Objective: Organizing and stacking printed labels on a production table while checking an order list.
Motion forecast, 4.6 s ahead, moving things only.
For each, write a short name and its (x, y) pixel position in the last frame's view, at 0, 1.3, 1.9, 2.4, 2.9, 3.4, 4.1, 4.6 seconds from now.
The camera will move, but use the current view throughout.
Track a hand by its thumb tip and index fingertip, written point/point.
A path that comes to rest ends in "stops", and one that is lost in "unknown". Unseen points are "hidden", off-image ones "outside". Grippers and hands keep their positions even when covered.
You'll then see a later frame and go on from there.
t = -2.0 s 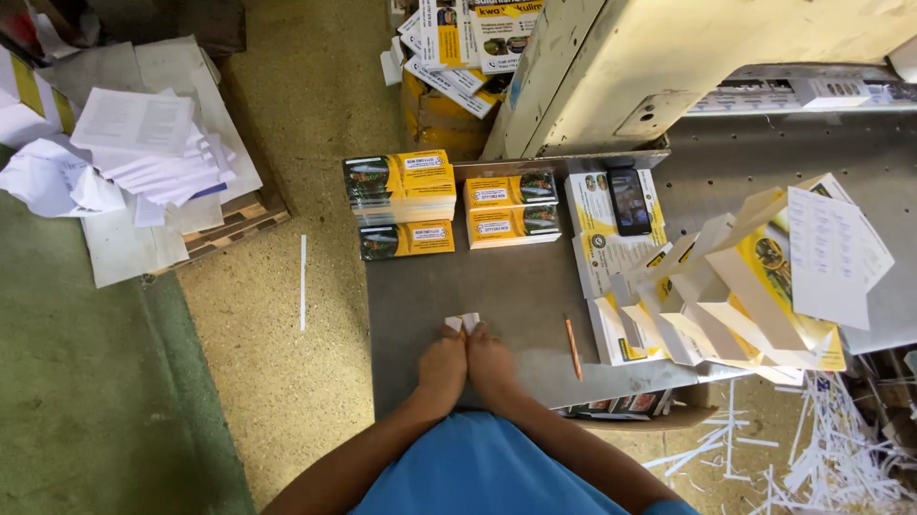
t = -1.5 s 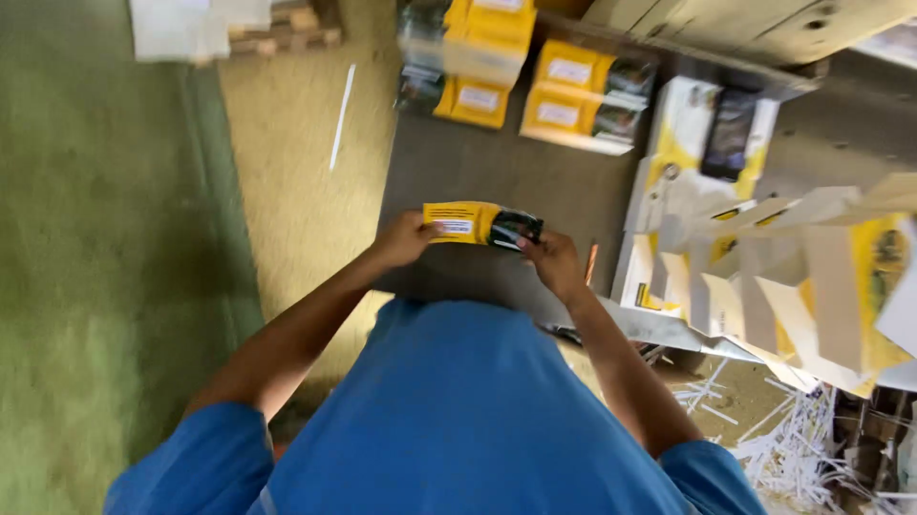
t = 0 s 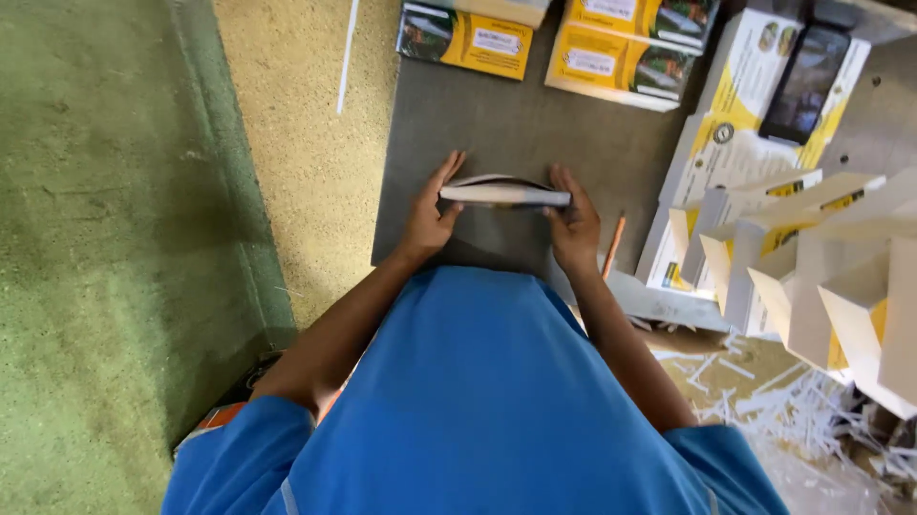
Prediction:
small bundle of yellow labels: (504, 192) (512, 190) (509, 184) (584, 139) (631, 67) (629, 62) (634, 58) (632, 66)
left hand: (464, 203)/(456, 149) (478, 192)/(469, 145) (469, 183)/(467, 170) (530, 138)/(513, 110) (580, 57)/(577, 34) (567, 69)/(563, 12) (607, 58)/(622, 36) (614, 92)/(625, 30)
right hand: (539, 209)/(565, 170) (539, 205)/(569, 158) (548, 196)/(553, 185) (627, 161)/(647, 152) (681, 89)/(697, 74) (653, 109)/(684, 91) (646, 83)/(655, 38) (619, 112)/(652, 36)

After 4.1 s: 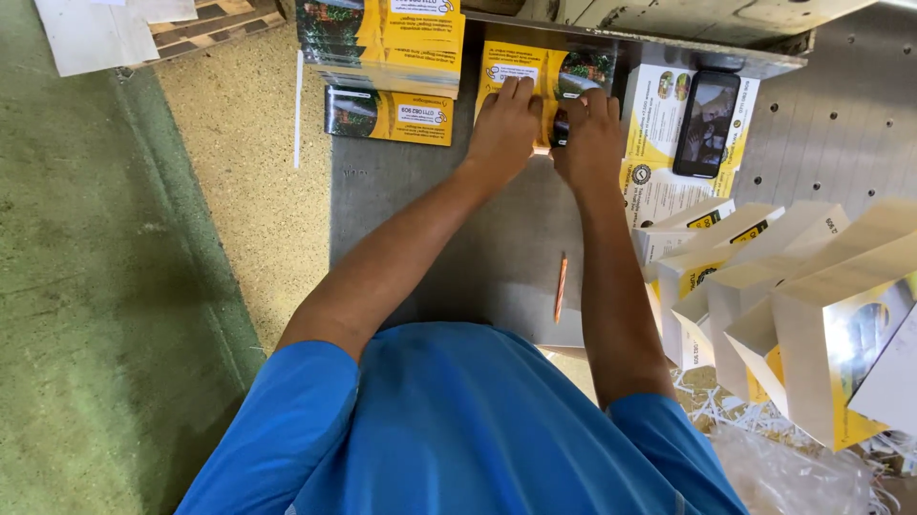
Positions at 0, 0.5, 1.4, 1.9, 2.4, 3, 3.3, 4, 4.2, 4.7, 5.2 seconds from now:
thin bunch of yellow labels: hidden hidden (535, 118) (536, 115) (398, 203) (384, 130) (385, 119) stops
left hand: (526, 123)/(535, 104) (537, 152)/(536, 98) (529, 88)/(534, 81) (526, 83)/(536, 72) (592, 106)/(597, 116) (379, 151)/(384, 143) (448, 147)/(444, 145) (526, 146)/(530, 97) (527, 135)/(532, 96) (509, 134)/(480, 103) (510, 131)/(521, 96)
right hand: (564, 142)/(563, 105) (546, 168)/(563, 100) (552, 132)/(566, 122) (557, 130)/(565, 116) (443, 205)/(449, 198) (424, 145)/(423, 132) (541, 172)/(557, 121) (544, 150)/(561, 99) (542, 154)/(562, 100) (593, 124)/(608, 119) (594, 109)/(599, 115)

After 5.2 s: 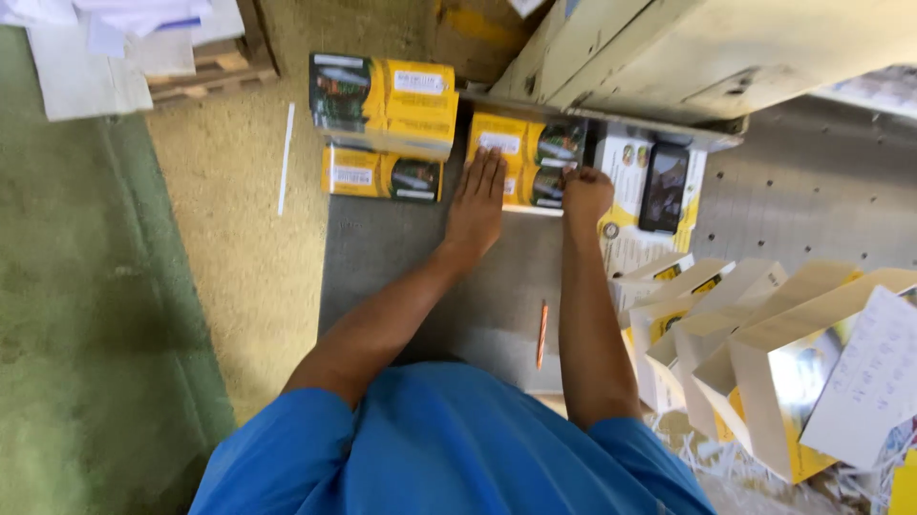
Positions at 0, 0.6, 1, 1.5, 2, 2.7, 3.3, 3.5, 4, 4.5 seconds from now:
thin bunch of yellow labels: (383, 175) (383, 175) (379, 177) (379, 177) (391, 199) (524, 185) (524, 181) hidden hidden hidden
thick stack of yellow labels: (523, 187) (523, 187) (523, 187) (523, 187) (523, 187) (523, 187) (523, 187) (523, 181) (500, 218) (374, 324)
left hand: (494, 189)/(505, 160) (466, 196)/(473, 187) (407, 207)/(402, 187) (408, 192)/(402, 190) (391, 206)/(382, 160) (476, 205)/(475, 179) (466, 205)/(472, 154) (513, 202)/(457, 160) (469, 241)/(449, 226) (342, 324)/(329, 307)
right hand: (566, 171)/(571, 176) (572, 182)/(595, 170) (488, 201)/(489, 199) (446, 208)/(439, 211) (436, 210)/(439, 205) (573, 198)/(590, 193) (560, 214)/(576, 205) (559, 200)/(589, 191) (545, 207)/(550, 203) (411, 322)/(433, 306)

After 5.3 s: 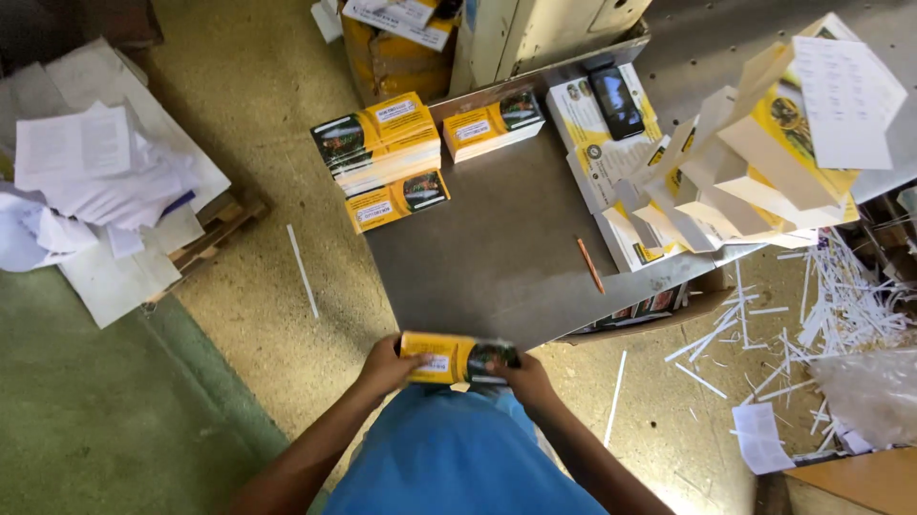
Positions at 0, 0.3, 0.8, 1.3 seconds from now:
thick stack of yellow labels: (457, 359) (461, 300) (463, 291) (468, 290)
left hand: (434, 364)/(422, 347) (435, 319)/(414, 271) (442, 306)/(410, 262) (439, 300)/(427, 269)
right hand: (479, 367)/(489, 364) (491, 324)/(515, 284) (489, 313)/(524, 274) (505, 310)/(523, 281)

